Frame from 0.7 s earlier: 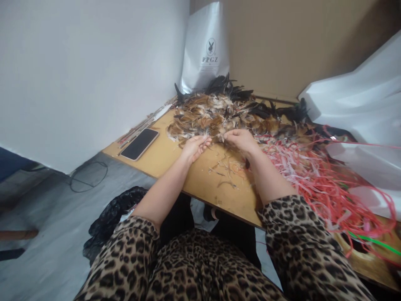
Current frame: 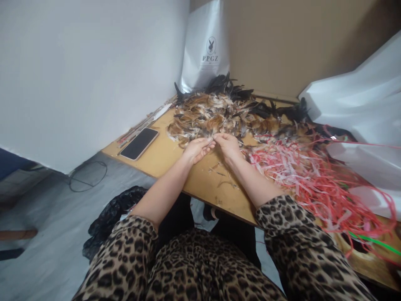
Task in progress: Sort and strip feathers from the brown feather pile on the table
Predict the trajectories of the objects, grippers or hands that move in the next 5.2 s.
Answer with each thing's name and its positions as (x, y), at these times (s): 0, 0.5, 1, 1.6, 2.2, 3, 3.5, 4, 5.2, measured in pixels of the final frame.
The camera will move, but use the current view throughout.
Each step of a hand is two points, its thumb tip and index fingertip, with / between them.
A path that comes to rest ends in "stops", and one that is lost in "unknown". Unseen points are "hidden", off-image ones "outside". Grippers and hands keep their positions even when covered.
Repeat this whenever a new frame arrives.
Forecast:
bunch of brown feathers: (212, 130) (215, 129) (205, 128) (203, 126) (208, 131) (207, 130) (210, 130) (211, 130) (199, 122)
left hand: (211, 140)/(213, 140) (214, 141)/(214, 144) (208, 134)/(209, 137) (205, 133)/(206, 134) (211, 139)/(213, 139) (210, 139)/(209, 140) (210, 139)/(211, 139) (213, 140)/(213, 142) (203, 131)/(203, 131)
right hand: (213, 136)/(214, 137) (214, 136)/(216, 138) (220, 137)/(219, 137) (222, 145)/(222, 146) (217, 137)/(217, 137) (212, 139)/(212, 135) (214, 136)/(215, 138) (213, 136)/(215, 139) (208, 147)/(207, 147)

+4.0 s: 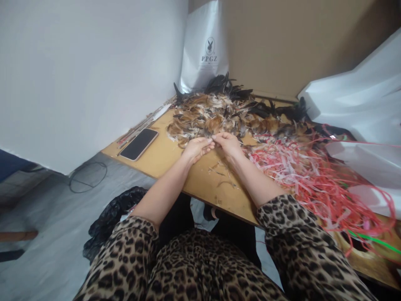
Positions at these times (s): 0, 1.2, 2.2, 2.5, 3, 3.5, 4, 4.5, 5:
bunch of brown feathers: (211, 130) (198, 122) (210, 130) (211, 129) (199, 126) (201, 127) (206, 129) stops
left hand: (212, 140)/(212, 142) (202, 132)/(202, 131) (210, 139)/(211, 140) (212, 141)/(212, 142) (203, 133)/(203, 136) (204, 134)/(205, 136) (209, 139)/(211, 139) stops
right hand: (212, 136)/(215, 139) (207, 147)/(206, 147) (212, 135)/(214, 137) (212, 135)/(213, 138) (222, 134)/(221, 134) (219, 138)/(216, 138) (221, 130)/(225, 132) (216, 132)/(215, 134) (213, 137)/(215, 139)

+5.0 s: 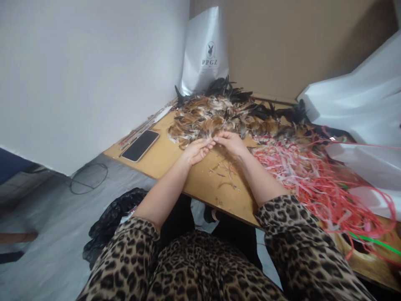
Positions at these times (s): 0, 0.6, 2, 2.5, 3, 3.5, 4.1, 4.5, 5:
bunch of brown feathers: (209, 131) (214, 131) (208, 130) (215, 129) (216, 128) (196, 124) stops
left hand: (210, 141)/(212, 140) (215, 142)/(214, 145) (212, 140)/(213, 142) (216, 142)/(216, 146) (214, 140)/(214, 145) (201, 132)/(201, 135) stops
right hand: (214, 139)/(216, 140) (214, 139)/(217, 141) (211, 145)/(211, 140) (212, 138)/(215, 143) (214, 136)/(216, 142) (223, 136)/(221, 137) (219, 123)/(216, 122) (218, 123)/(219, 123) (227, 132)/(226, 131)

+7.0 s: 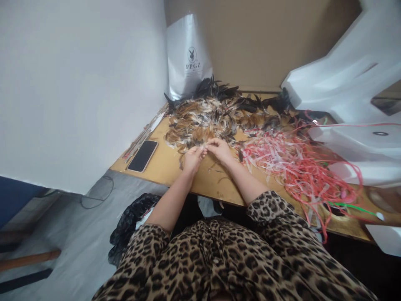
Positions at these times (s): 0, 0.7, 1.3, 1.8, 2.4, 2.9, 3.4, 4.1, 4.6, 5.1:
bunch of brown feathers: (200, 137) (205, 139) (208, 140) (206, 138) (196, 136) (197, 136) (197, 136) (200, 137) stops
left hand: (205, 147)/(204, 149) (207, 148)/(208, 151) (210, 151)/(210, 152) (206, 148)/(207, 150) (196, 143)/(198, 143) (198, 144)/(199, 144) (198, 144)/(199, 144) (203, 147)/(204, 147) (203, 146)/(203, 147) (205, 147)/(207, 149)

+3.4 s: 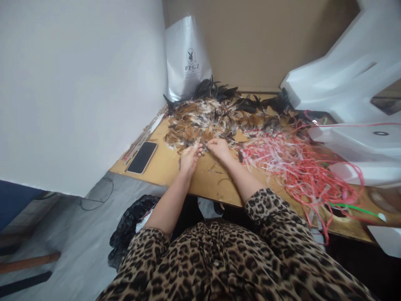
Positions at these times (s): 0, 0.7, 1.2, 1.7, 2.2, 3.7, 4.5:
bunch of brown feathers: (197, 137) (199, 138) (201, 138) (201, 138) (211, 143) (204, 140) (207, 142)
left hand: (198, 146)/(199, 145) (203, 148)/(204, 148) (202, 148)/(203, 148) (205, 149)/(206, 150) (210, 154)/(211, 155) (205, 150)/(207, 150) (207, 153)/(209, 153)

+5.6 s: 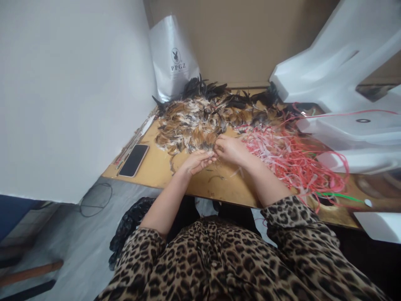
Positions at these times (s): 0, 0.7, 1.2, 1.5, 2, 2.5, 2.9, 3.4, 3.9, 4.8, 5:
bunch of brown feathers: (206, 142) (204, 142) (203, 141) (203, 141) (203, 141) (209, 146) (210, 151) (221, 156) (205, 140) (206, 145) (204, 146)
left hand: (212, 153)/(214, 154) (210, 154)/(211, 155) (206, 152)/(209, 151) (206, 153)/(209, 150) (206, 152)/(208, 151) (212, 155)/(210, 159) (211, 161)/(211, 164) (219, 161)/(218, 163) (206, 150)/(207, 150) (208, 155)/(207, 160) (205, 152)/(205, 155)
right hand: (217, 149)/(217, 151) (214, 156)/(211, 155) (215, 148)/(216, 149) (217, 144)/(217, 145) (216, 145)/(217, 146) (213, 146)/(215, 147) (210, 153)/(209, 156) (214, 152)/(215, 152) (211, 151)/(212, 151) (208, 153)/(208, 155) (208, 154)/(207, 156)

